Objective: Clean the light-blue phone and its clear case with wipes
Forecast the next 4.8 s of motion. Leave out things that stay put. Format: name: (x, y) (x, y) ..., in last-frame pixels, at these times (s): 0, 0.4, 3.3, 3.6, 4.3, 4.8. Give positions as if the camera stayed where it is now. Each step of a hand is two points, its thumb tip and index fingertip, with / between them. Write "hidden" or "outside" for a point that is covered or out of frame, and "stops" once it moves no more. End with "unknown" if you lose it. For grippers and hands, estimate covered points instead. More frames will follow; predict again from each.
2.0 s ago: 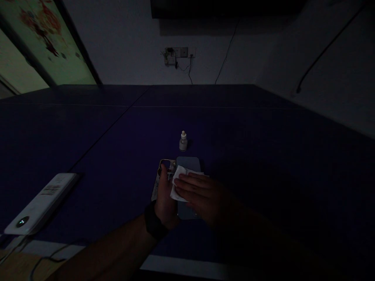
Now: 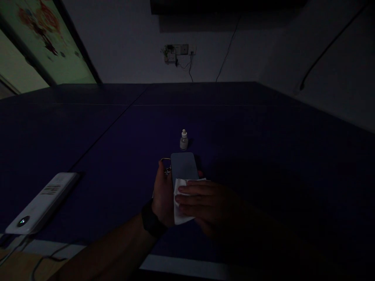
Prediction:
light-blue phone: (186, 180) (185, 181) (195, 182) stops
clear patterned phone case: (167, 171) (167, 171) (167, 171) (167, 171) (167, 171) (164, 180)
white wipe: (184, 200) (185, 204) (206, 189) (214, 158) (206, 144) (209, 143)
left hand: (165, 161)/(196, 162) (165, 162)/(196, 165) (157, 145)/(171, 157) (164, 149)/(170, 158) (164, 156)/(160, 161) (152, 150)/(154, 154)
right hand: (193, 213)/(176, 208) (194, 212)/(179, 213) (188, 177)/(204, 176) (209, 148)/(209, 149) (208, 141)/(206, 139) (163, 215)/(153, 166)

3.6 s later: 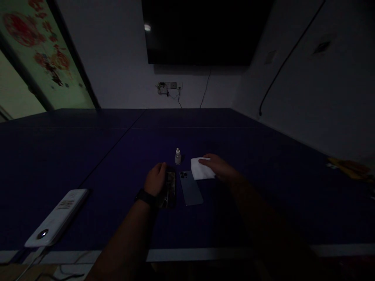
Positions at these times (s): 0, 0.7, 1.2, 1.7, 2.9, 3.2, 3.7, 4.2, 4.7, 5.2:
light-blue phone: (190, 187) (190, 187) (190, 187) hidden (194, 187) (191, 181) (189, 176) (190, 176) (189, 174) (191, 173)
clear patterned phone case: (168, 189) (168, 189) (164, 190) (191, 187) (189, 187) (188, 181) (186, 177) stops
white wipe: (202, 168) (196, 157) (199, 156) stops
left hand: (165, 162)/(169, 170) (164, 169)/(160, 174) (154, 165)/(155, 168) (166, 165)/(168, 170) (185, 186)/(181, 186) (186, 178)/(181, 173) (181, 171)/(180, 166) (184, 173)/(181, 167) (186, 176)/(185, 171) (186, 179)/(185, 175)
right hand: (198, 160)/(198, 161) (197, 156)/(196, 154) (166, 217)/(156, 177) (198, 210)/(182, 169) (187, 176)/(186, 172) (189, 168)/(190, 164) (190, 166)/(190, 159) (193, 165)/(189, 158) (197, 166)/(193, 165) (200, 168)/(195, 169)

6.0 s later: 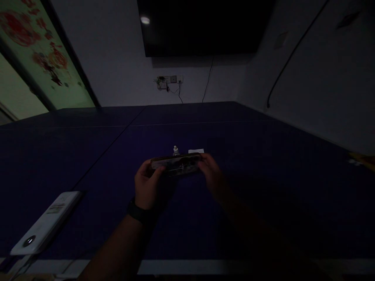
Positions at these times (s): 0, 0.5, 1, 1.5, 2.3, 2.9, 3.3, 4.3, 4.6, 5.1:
light-blue phone: (178, 165) (179, 179) (182, 183) (180, 181) (179, 181) (180, 182) (178, 183) (180, 185) (179, 188) (180, 190)
clear patterned phone case: (178, 165) (179, 179) (182, 183) (180, 181) (179, 181) (180, 182) (178, 183) (180, 185) (179, 188) (180, 190)
left hand: (164, 166)/(160, 163) (183, 187)/(180, 176) (185, 189)/(183, 183) (186, 188)/(184, 177) (177, 182)/(180, 182) (164, 164)/(177, 177) (172, 169)/(169, 163) (172, 171)/(172, 167) (172, 175)/(178, 172) (169, 177)/(174, 177)
right hand: (197, 162)/(194, 160) (182, 182)/(180, 175) (181, 183)/(188, 184) (184, 180)/(189, 181) (182, 181)/(183, 181) (177, 194)/(178, 192) (170, 207)/(171, 191) (185, 177)/(188, 179) (183, 182)/(188, 179) (186, 186)/(187, 181)

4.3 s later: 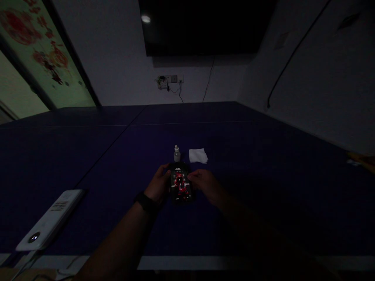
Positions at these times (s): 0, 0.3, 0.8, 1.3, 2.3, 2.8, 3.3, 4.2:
left hand: (173, 170)/(173, 166) (173, 174)/(179, 171) (170, 176)/(174, 176) (169, 175)/(174, 175) (164, 167)/(166, 165) (163, 168)/(167, 164) (164, 167)/(167, 164) (162, 165)/(158, 156)
right hand: (185, 176)/(188, 178) (184, 181)/(188, 178) (186, 185)/(188, 180) (198, 167)/(195, 167) (213, 161)/(216, 155) stops

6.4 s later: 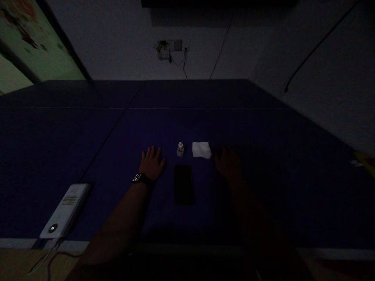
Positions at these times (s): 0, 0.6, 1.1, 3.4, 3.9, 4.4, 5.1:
light-blue phone: (184, 184) (184, 184) (184, 183) (183, 171) (183, 162) (184, 169) (187, 168)
clear patterned phone case: (184, 184) (184, 184) (184, 183) (183, 171) (183, 162) (184, 169) (187, 168)
left hand: (164, 159)/(160, 149) (176, 165)/(169, 164) (198, 182)/(176, 169) (172, 158)/(182, 169) (170, 158)/(176, 150) (181, 167)/(181, 159) (187, 170)/(189, 164)
right hand: (216, 156)/(223, 148) (216, 156)/(222, 148) (216, 156)/(220, 149) (189, 162)/(177, 169) (187, 168)/(185, 159) (191, 166)/(191, 156) (192, 169)/(187, 163)

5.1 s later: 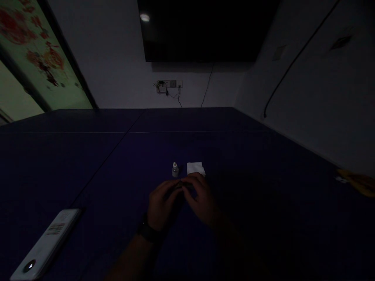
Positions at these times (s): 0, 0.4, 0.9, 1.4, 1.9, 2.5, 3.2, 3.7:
light-blue phone: (180, 187) (181, 187) (178, 190) (180, 196) (180, 198) (178, 203) (168, 199) (175, 200)
clear patterned phone case: (180, 187) (181, 187) (178, 190) (180, 196) (180, 198) (178, 203) (168, 199) (175, 200)
left hand: (180, 189)/(181, 183) (179, 188)/(180, 184) (182, 196)/(179, 183) (180, 200)/(180, 197) (181, 202)/(180, 200) (168, 191)/(172, 199) (158, 186)/(165, 194) (170, 196)/(174, 201)
right hand: (185, 188)/(179, 182) (186, 185)/(184, 177) (186, 195)/(179, 185) (183, 203)/(179, 194) (182, 204)/(176, 199) (181, 208)/(175, 200) (173, 205)/(168, 192) (178, 203)/(172, 201)

